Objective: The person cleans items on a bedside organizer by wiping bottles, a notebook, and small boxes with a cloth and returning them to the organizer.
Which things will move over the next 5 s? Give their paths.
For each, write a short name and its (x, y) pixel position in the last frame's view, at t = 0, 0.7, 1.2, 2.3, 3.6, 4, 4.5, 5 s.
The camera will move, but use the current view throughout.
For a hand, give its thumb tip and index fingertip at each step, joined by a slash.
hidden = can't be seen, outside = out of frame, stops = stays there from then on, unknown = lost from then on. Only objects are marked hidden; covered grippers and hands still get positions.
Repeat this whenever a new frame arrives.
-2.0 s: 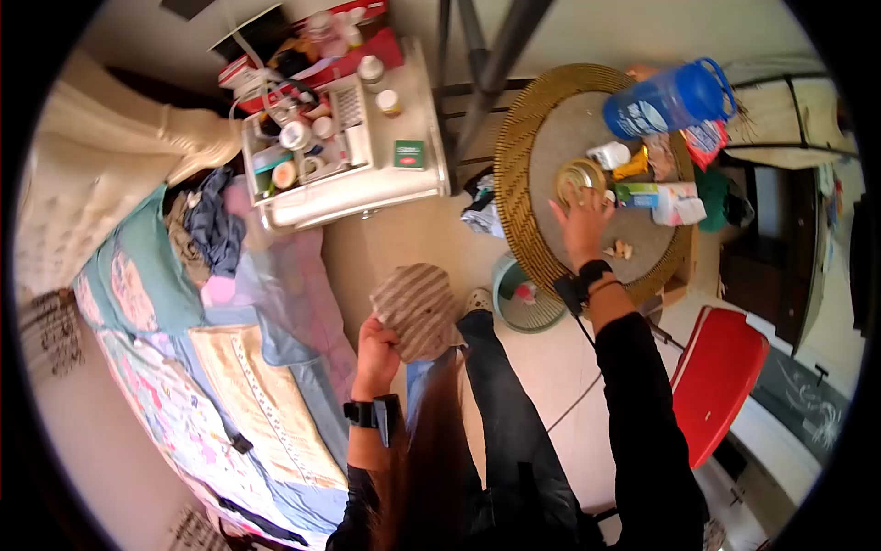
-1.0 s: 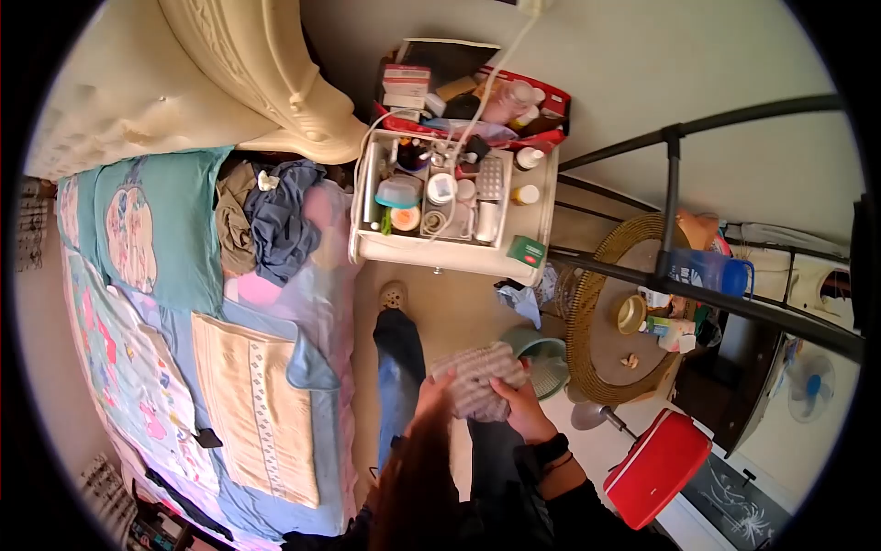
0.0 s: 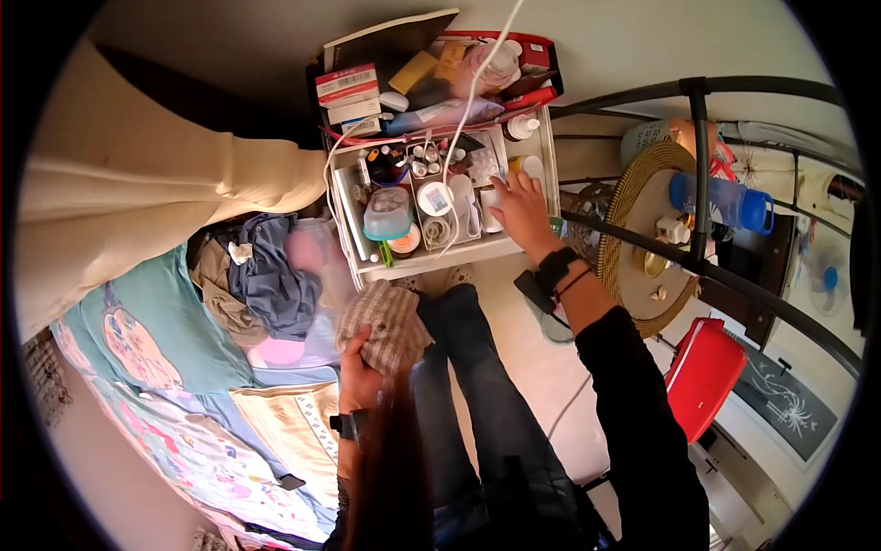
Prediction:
striped beige cloth: (384, 326) (402, 318) (407, 320) (399, 325) (397, 318) (425, 292) (462, 259) (426, 281)
small white cylindrical bottle: (490, 211) (500, 220) (501, 241) (492, 215) stops
yellow pill bottle with white cap: (527, 167) (527, 167) (527, 167) (527, 167) (526, 166) (560, 234) (497, 291) (504, 275)
left hand: (366, 328)/(381, 314) (388, 321)/(399, 308) (390, 320)/(404, 306) (359, 326)/(383, 309) (356, 328)/(374, 304) (387, 301)/(413, 280) (446, 270)/(455, 255) (378, 302)/(416, 263)
right hand: (496, 206)/(496, 183) (498, 237)/(502, 216) (515, 242)/(527, 219) (487, 202)/(502, 196) (517, 175)/(530, 158) (551, 247)/(566, 213) (483, 298)/(501, 267) (489, 284)/(507, 256)

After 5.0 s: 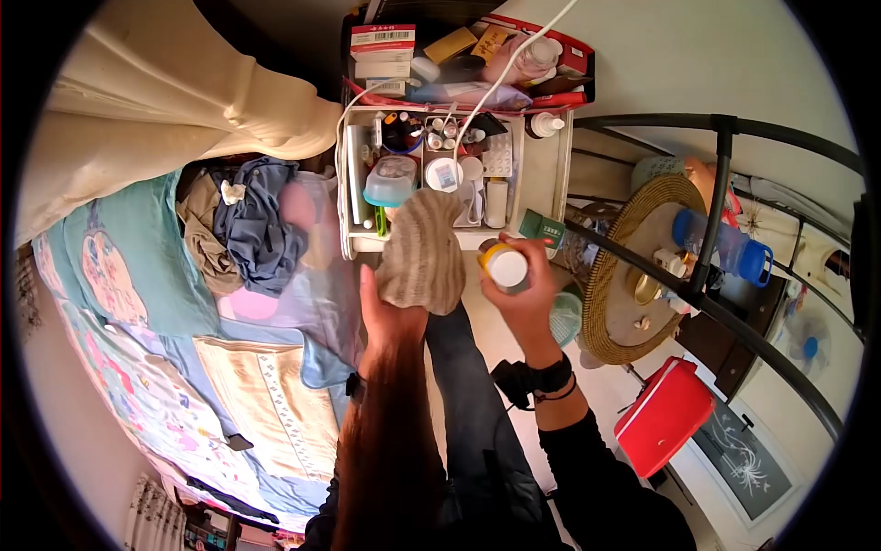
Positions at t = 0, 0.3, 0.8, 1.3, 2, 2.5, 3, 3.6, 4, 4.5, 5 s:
striped beige cloth: (421, 253) (452, 261) (437, 263) (402, 266) (430, 266) (411, 271) (412, 251) (434, 279) (421, 272) (454, 253) (401, 257)
yellow pill bottle with white cap: (502, 264) (483, 287) (472, 289) (461, 292) (469, 299) (468, 285) (457, 266) (478, 307) (458, 309) (479, 295) (568, 202)
left hand: (367, 265)/(413, 234) (452, 286)/(450, 254) (437, 266)/(442, 261) (379, 247)/(402, 239) (441, 282)/(419, 241) (408, 286)/(430, 263) (422, 261)/(419, 241) (441, 315)/(437, 277) (424, 274)/(419, 266) (446, 256)/(451, 251) (383, 239)/(382, 234)
right hand: (484, 272)/(509, 246) (462, 283)/(477, 250) (443, 291)/(450, 262) (450, 303)/(468, 270) (433, 312)/(470, 232) (456, 316)/(495, 257) (447, 295)/(464, 254) (453, 317)/(464, 271) (448, 332)/(458, 291) (484, 311)/(477, 288) (556, 215)/(581, 200)

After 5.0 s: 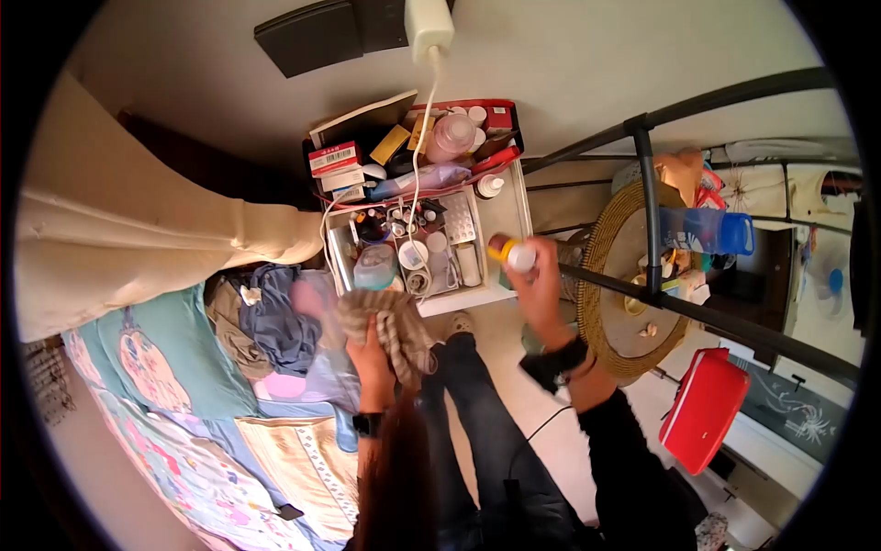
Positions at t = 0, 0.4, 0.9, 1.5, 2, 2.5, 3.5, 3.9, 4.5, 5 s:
striped beige cloth: (388, 328) (371, 361) (372, 347) (370, 350) (369, 352) (370, 354) (381, 340) (427, 291) (415, 306) (403, 324)
yellow pill bottle with white cap: (511, 252) (507, 223) (498, 223) (497, 224) stops
brown bottle with white pump top: (487, 187) (487, 187) (487, 187) (487, 187) (487, 187) (490, 192) (515, 239) (469, 320) (456, 349) (440, 371)
left hand: (371, 317)/(370, 312) (353, 355)/(352, 344) (353, 339)/(359, 332) (349, 340)/(356, 332) (347, 343)/(358, 333) (345, 348)/(358, 335) (339, 344)/(364, 322) (406, 305)/(427, 280) (418, 316)/(407, 292) (387, 337)/(390, 315)
right hand: (505, 265)/(523, 246) (505, 231)/(511, 215) (494, 231)/(499, 215) (497, 237)/(499, 215) (481, 210)/(504, 199) (477, 212)/(493, 187) (509, 257)/(528, 220) (470, 337)/(478, 296) (454, 369)/(472, 313) (446, 378)/(447, 341)

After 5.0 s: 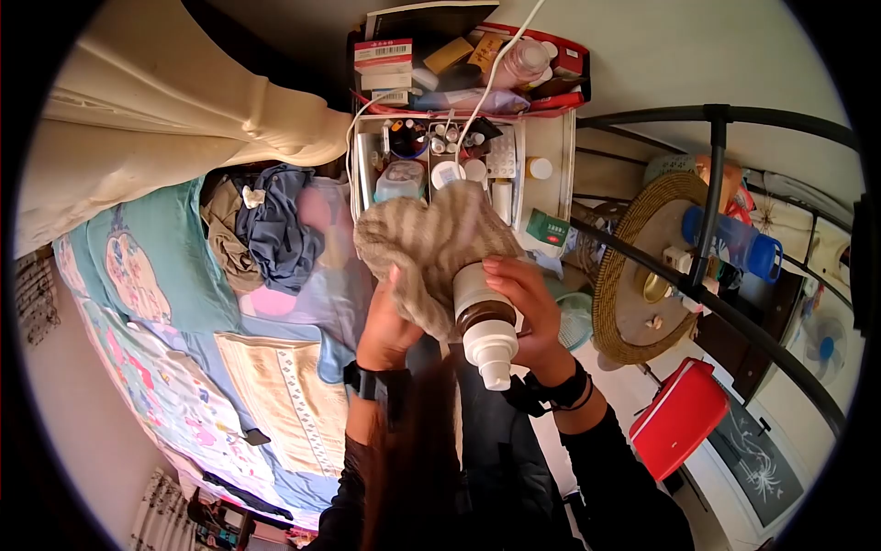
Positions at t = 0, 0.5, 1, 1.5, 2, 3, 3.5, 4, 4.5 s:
striped beige cloth: (434, 251) (458, 275) (466, 283) (450, 283) (439, 278) (457, 256) (438, 252) (425, 226) (451, 245)
brown bottle with white pump top: (486, 317) (482, 347) (471, 359) (445, 350) (460, 335) (494, 297) (462, 310) (457, 288) (466, 309)
left hand: (414, 262)/(417, 238) (470, 321)/(473, 276) (491, 326)/(485, 245) (460, 322)/(465, 263) (450, 314)/(456, 257) (494, 293)/(466, 222) (447, 304)/(439, 240) (444, 240)/(431, 223) (462, 263)/(451, 217)
right hand: (475, 324)/(490, 281) (479, 328)/(474, 288) (473, 336)/(458, 302) (465, 341)/(456, 298) (462, 345)/(456, 299) (460, 313)/(474, 264) (451, 337)/(455, 291) (442, 300)/(467, 271) (458, 326)/(449, 283)

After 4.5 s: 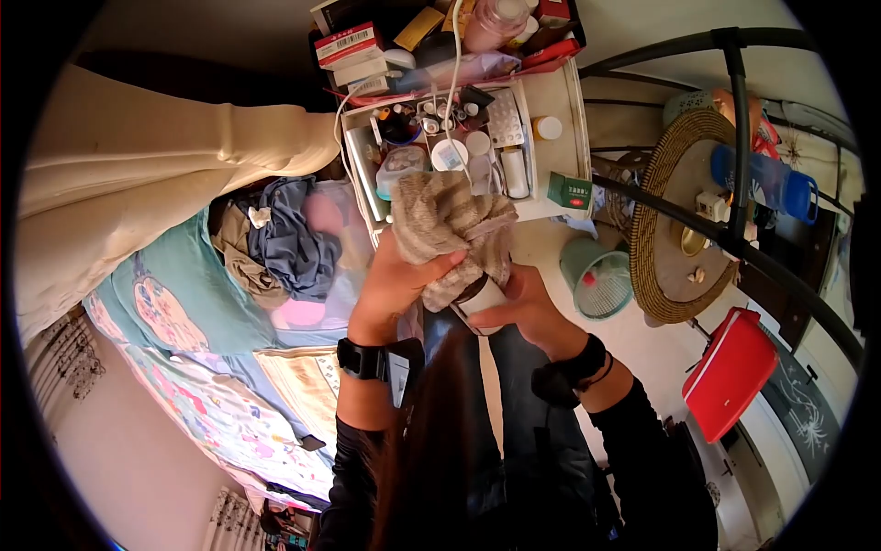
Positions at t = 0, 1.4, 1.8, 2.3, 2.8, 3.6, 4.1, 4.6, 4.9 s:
striped beige cloth: (452, 234) (369, 375) hidden hidden hidden hidden hidden hidden hidden
brown bottle with white pump top: (480, 300) (517, 436) hidden hidden hidden hidden hidden hidden hidden
left hand: (466, 253)/(449, 202) (310, 423)/(354, 342) unknown
right hand: (475, 320)/(462, 273) (497, 443)/(560, 415) unknown

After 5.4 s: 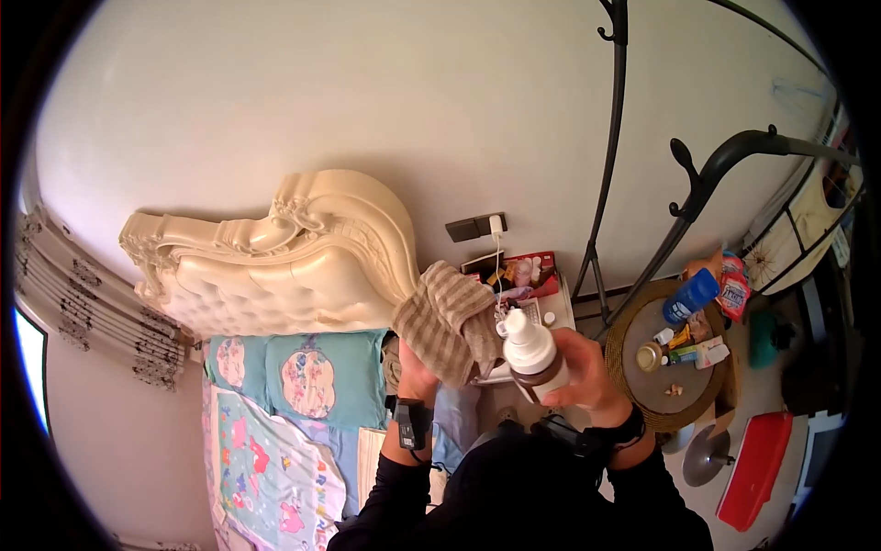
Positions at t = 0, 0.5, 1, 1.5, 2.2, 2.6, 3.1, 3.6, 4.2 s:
striped beige cloth: (449, 322) (460, 309) (457, 298) (476, 294) (463, 310) (461, 297) (456, 296) (451, 318) (482, 312)
brown bottle with white pump top: (533, 358) (493, 347) (499, 345) (513, 335) (504, 359) (504, 335) (501, 324) (502, 353) (521, 354)
left hand: (411, 310)/(440, 288) (442, 319)/(450, 289) (465, 307)/(462, 279) (473, 309)/(469, 284) (454, 325)/(450, 281) (453, 299)/(459, 295) (462, 325)/(462, 292) (456, 332)/(452, 280) (487, 311)/(477, 286)
right hand: (543, 402)/(533, 338) (490, 372)/(500, 329) (499, 371)/(506, 327) (507, 356)/(503, 324) (514, 356)/(492, 333) (508, 347)/(503, 318) (494, 354)/(510, 308) (491, 369)/(500, 326) (509, 366)/(519, 327)

